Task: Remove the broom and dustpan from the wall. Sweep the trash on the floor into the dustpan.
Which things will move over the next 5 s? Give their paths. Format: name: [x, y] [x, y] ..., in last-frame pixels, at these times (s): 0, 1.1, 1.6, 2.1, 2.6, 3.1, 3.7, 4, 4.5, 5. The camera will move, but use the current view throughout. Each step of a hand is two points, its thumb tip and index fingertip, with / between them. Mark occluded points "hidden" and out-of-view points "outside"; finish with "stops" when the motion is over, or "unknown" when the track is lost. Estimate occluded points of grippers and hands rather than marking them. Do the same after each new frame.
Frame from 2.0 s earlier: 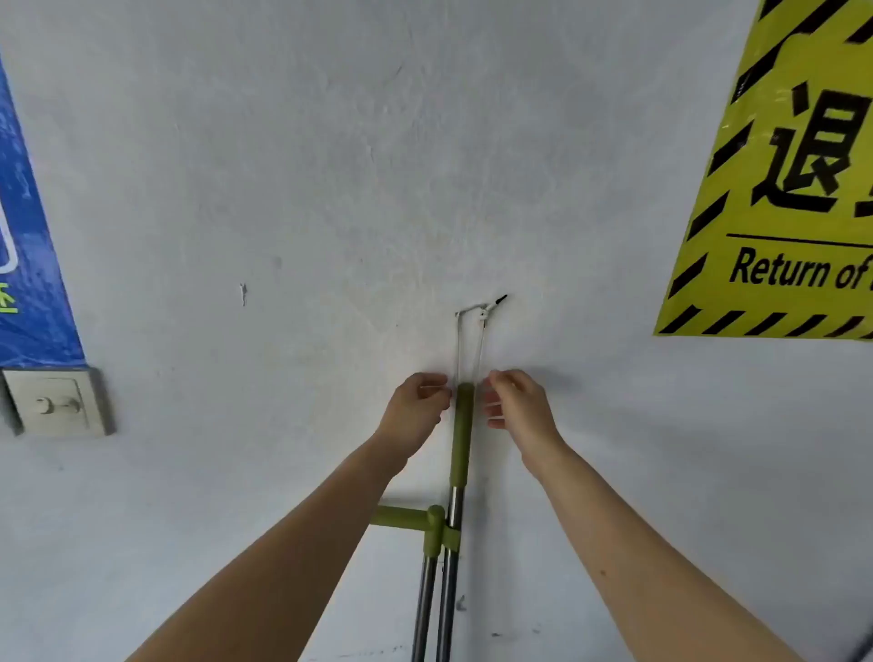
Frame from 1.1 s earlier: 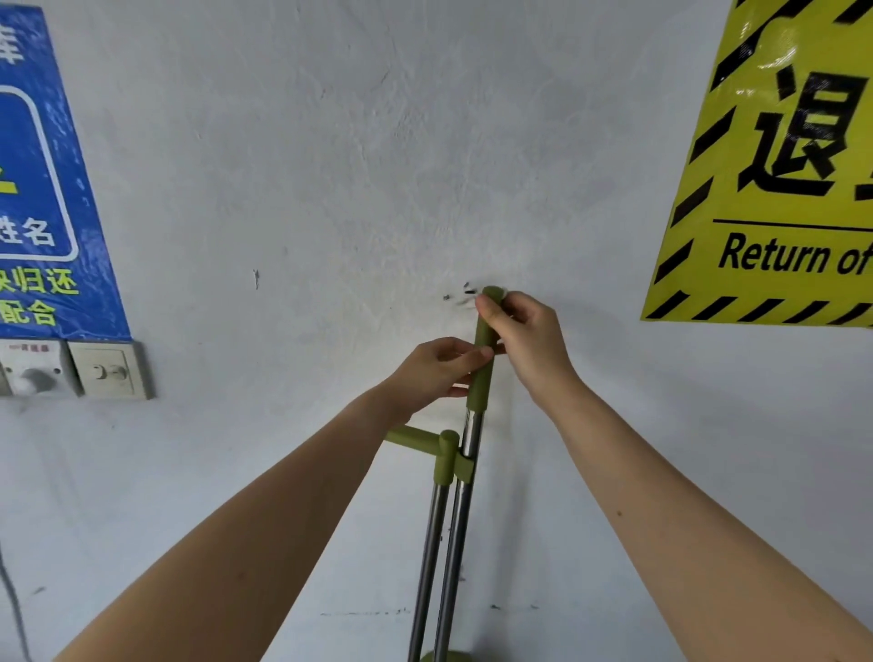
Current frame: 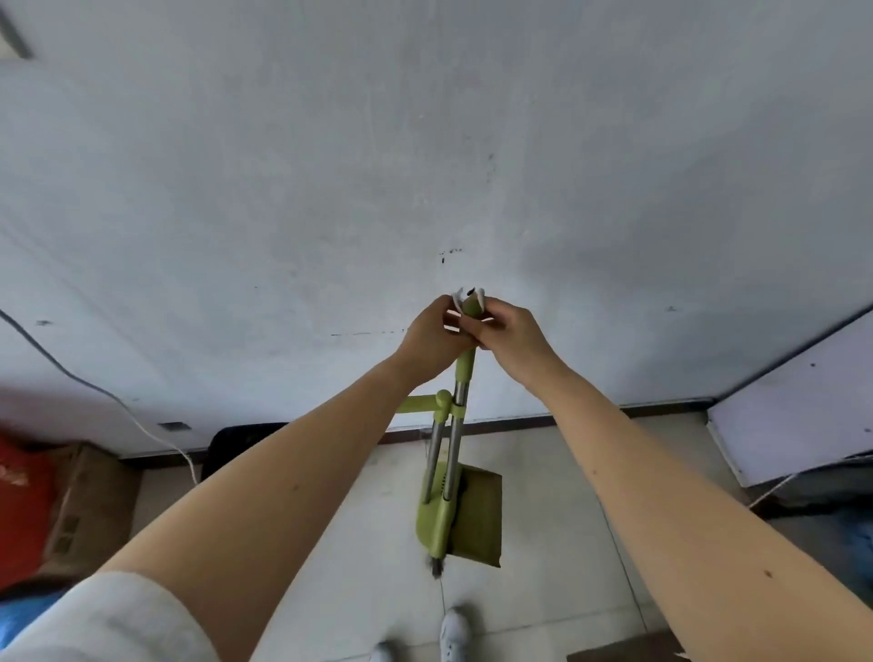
green broom: [454, 437] [447, 480] [457, 474] [463, 469] [484, 456] [503, 459] [569, 566] outside outside outside
green long-handled dustpan: [457, 505] [461, 518] [467, 517] [471, 514] [469, 511] [475, 519] [469, 534] [485, 596] outside outside
left hand: [471, 337]/[472, 317] [433, 454]/[425, 442] [439, 449]/[431, 442] [446, 445]/[436, 438] [430, 436]/[417, 431] [472, 457]/[463, 450] [541, 522]/[536, 504] [583, 602]/[576, 573] outside outside
right hand: [462, 319]/[460, 320] [447, 403]/[450, 407] [461, 397]/[466, 399] [473, 393]/[477, 394] [515, 389]/[520, 389] [522, 395]/[526, 415] [700, 578]/[698, 581] outside outside unknown

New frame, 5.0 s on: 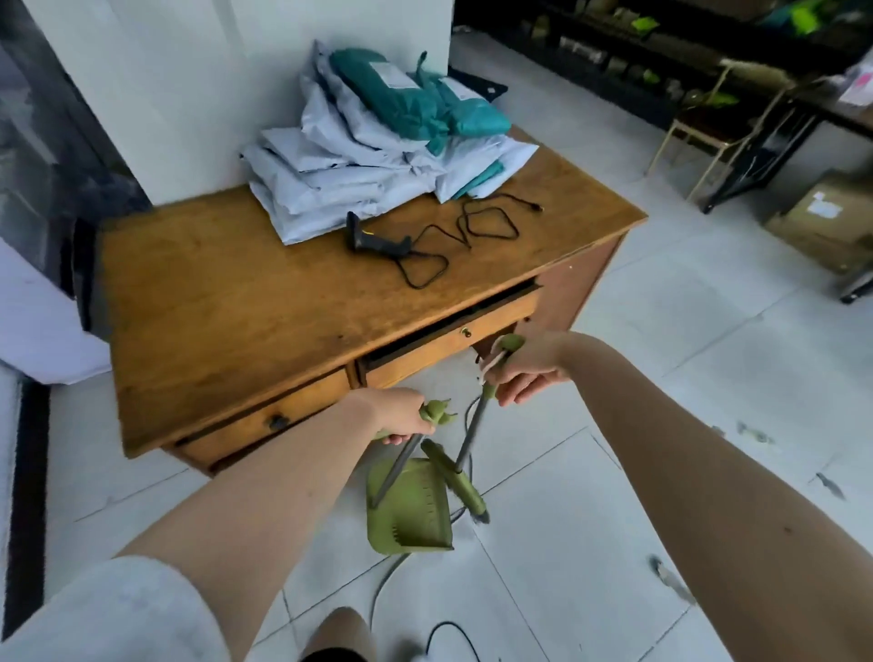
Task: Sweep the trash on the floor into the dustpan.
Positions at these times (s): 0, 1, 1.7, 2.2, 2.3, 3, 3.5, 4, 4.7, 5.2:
green broom: [472, 430] [697, 393] [780, 381] [779, 328] [767, 319] [742, 361] [828, 472] outside [839, 562] outside
green long-handled dustpan: [408, 505] [553, 427] [646, 405] [691, 366] [693, 355] [703, 343] [757, 428] [767, 519] [766, 551] [828, 583]
crumpled pale wrapper: hidden [617, 393] [617, 393] [617, 393] [617, 393] [617, 393] [649, 465] [700, 521] outside outside
left hand: [433, 427]/[410, 430] [583, 396]/[562, 394] [691, 364]/[656, 361] [712, 325]/[688, 324] [712, 316]/[688, 317] [715, 314]/[690, 316] [759, 388]/[733, 383] [774, 454]/[742, 447] [777, 482]/[746, 473] [838, 510]/[807, 501]
right hand: [491, 379]/[489, 380] [747, 419]/[740, 417] [809, 403]/[819, 401] [787, 346]/[802, 347] [784, 343]/[790, 338] [771, 390]/[769, 391] outside outside outside outside

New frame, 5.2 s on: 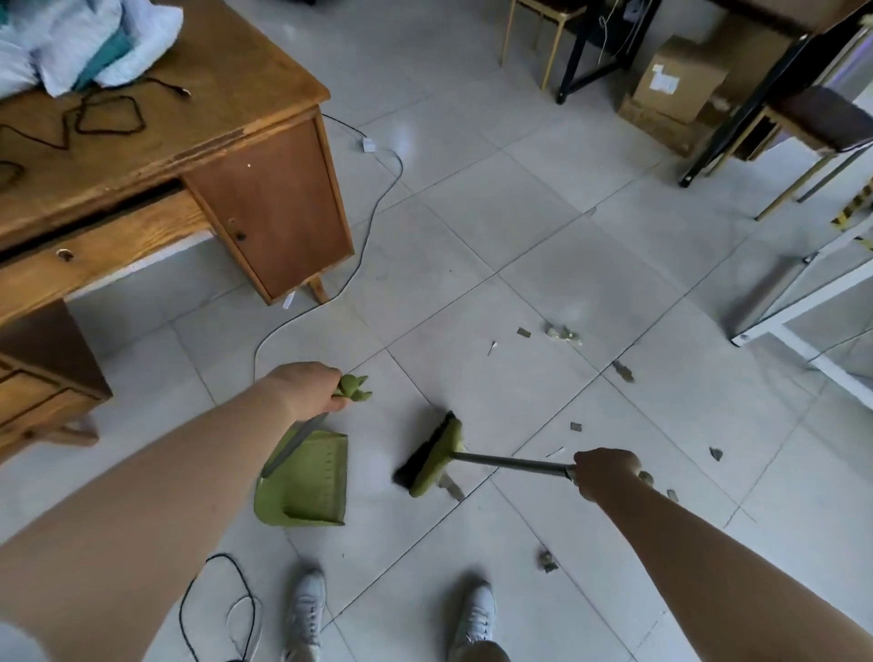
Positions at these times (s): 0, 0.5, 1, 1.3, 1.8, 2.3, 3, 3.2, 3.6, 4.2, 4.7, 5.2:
green broom: [505, 463] [593, 438] [554, 444] [564, 458] [613, 374] [683, 367] [706, 504] [680, 603] [609, 656] [543, 497] [560, 340] [601, 312]
green long-handled dustpan: [303, 478] [468, 464] [447, 469] [420, 470] [474, 447] [524, 418] [495, 354] [485, 373] [466, 451] [456, 371] [446, 276] [477, 268]
crumpled pale wrapper: [554, 430] [554, 430] [554, 430] [554, 430] [606, 393] [649, 377] [548, 412] [548, 412] [548, 412] [548, 412] [548, 412] [576, 277]
cardboard strip scrap: [452, 487] [480, 493] [524, 469] [524, 469] [524, 469] [524, 469] [524, 469] [524, 469] [524, 469] [524, 469] [536, 413] [547, 359]
left hand: [348, 398]/[327, 393] [473, 390]/[448, 387] [460, 384]/[434, 381] [438, 398]/[413, 397] [479, 391]/[453, 390] [541, 345]/[513, 343] [556, 340]/[530, 321] [546, 352]/[518, 335] [543, 399]/[520, 382] [500, 346]/[484, 335] [487, 276]/[475, 264] [512, 264]/[501, 254]
right hand: [591, 480]/[583, 469] [680, 444]/[667, 433] [629, 423]/[629, 421] [649, 429]/[640, 429] [705, 354]/[692, 358] [787, 358]/[803, 360] [781, 569]/[852, 633] outside outside [573, 442]/[575, 436] [592, 306]/[588, 305] [645, 329]/[640, 325]

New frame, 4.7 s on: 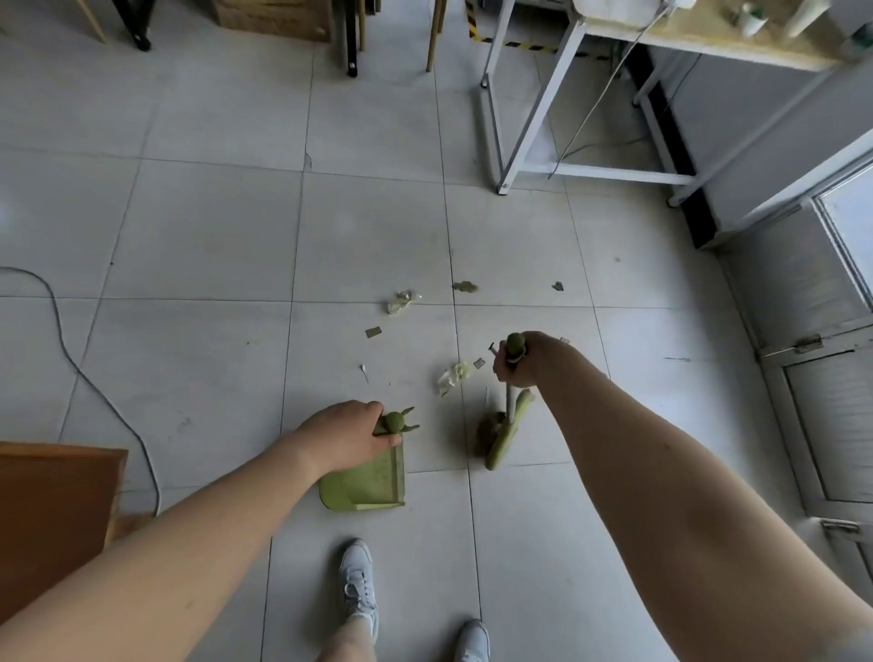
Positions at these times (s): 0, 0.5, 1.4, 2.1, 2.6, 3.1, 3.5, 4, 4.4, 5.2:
green broom: [510, 407] [523, 355] [776, 341] [663, 303] [540, 267] [619, 253] [674, 288] [660, 283] [619, 266] [653, 253]
green long-handled dustpan: [364, 480] [391, 443] [661, 407] [591, 358] [498, 373] [484, 372] [549, 346] [623, 331] [623, 356] [586, 315]
crumpled pale wrapper: [452, 377] [469, 338] [450, 329] stops
cardboard strip scrap: [455, 392] [423, 345] stops
left hand: [402, 431]/[373, 428] [420, 402]/[392, 397] [662, 363]/[649, 358] [598, 350]/[572, 347] [512, 336]/[489, 336] [518, 323]/[492, 323] [567, 293]/[540, 295] [624, 300]/[599, 303] [599, 317]/[582, 326] [589, 312]/[568, 317]
right hand: [499, 345]/[499, 351] [576, 345]/[565, 341] [793, 332]/[793, 336] [657, 265]/[662, 264] [541, 228]/[544, 224] [650, 214]/[643, 213] [694, 254]/[688, 253] [641, 248]/[639, 241] [638, 218]/[632, 210] [622, 218]/[624, 215]

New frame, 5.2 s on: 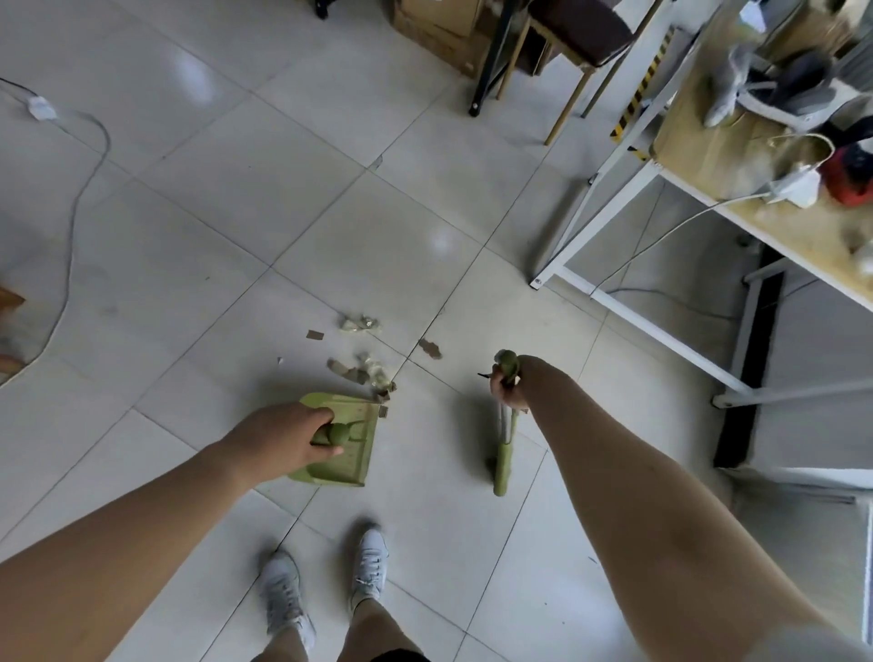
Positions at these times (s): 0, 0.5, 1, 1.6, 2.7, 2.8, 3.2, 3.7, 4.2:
green broom: [506, 430] [435, 360] [544, 349] [552, 407] [542, 433] [570, 435] [627, 415] [634, 450] [528, 442]
green long-handled dustpan: [338, 444] [352, 461] [343, 470] [403, 435] [249, 507] [287, 498] [397, 510] [446, 569] [367, 538]
left hand: [343, 443]/[318, 432] [345, 430]/[318, 426] [384, 403]/[360, 400] [425, 391]/[407, 378] [317, 433]/[287, 433] [334, 430]/[306, 431] [403, 467]/[376, 466] [420, 491]/[394, 503] [380, 481]/[351, 488]
right hand: [502, 370]/[499, 367] [454, 300]/[457, 296] [603, 310]/[598, 299] [568, 387]/[563, 379] [581, 419]/[577, 419] [608, 418]/[603, 413] [670, 428]/[677, 427] [650, 461]/[655, 469] [552, 448]/[544, 453]

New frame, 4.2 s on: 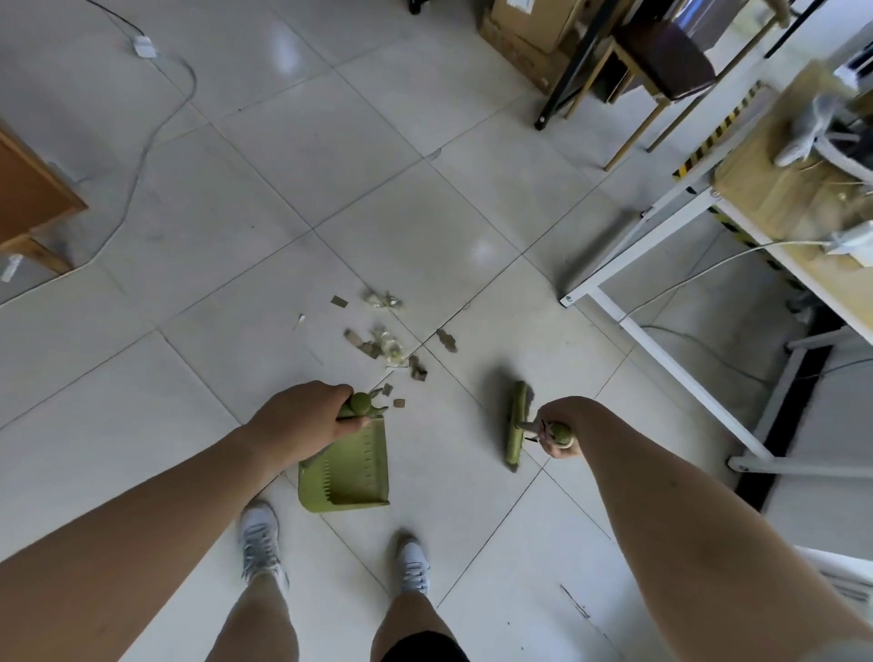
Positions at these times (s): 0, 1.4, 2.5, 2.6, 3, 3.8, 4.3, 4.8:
green broom: [525, 426] [385, 310] [292, 351] [270, 353] [251, 272] [271, 280] [308, 316] [342, 284]
green long-handled dustpan: [344, 467] [213, 363] [29, 273] [29, 270] outside outside outside [72, 356]
small dark crumpled scrap: [417, 370] [417, 370] [417, 370] [417, 370] [351, 326] [354, 333] stops
left hand: [368, 415]/[339, 415] [247, 313]/[219, 310] [75, 231]/[49, 226] [68, 231]/[52, 228] [33, 225]/[12, 223] outside outside [97, 291]/[66, 288]
right hand: [548, 436]/[539, 440] [414, 325]/[407, 318] [316, 351]/[306, 346] [285, 340]/[285, 338] [272, 268]/[269, 269] [312, 285]/[294, 274] [351, 316]/[338, 309] [378, 293]/[367, 295]

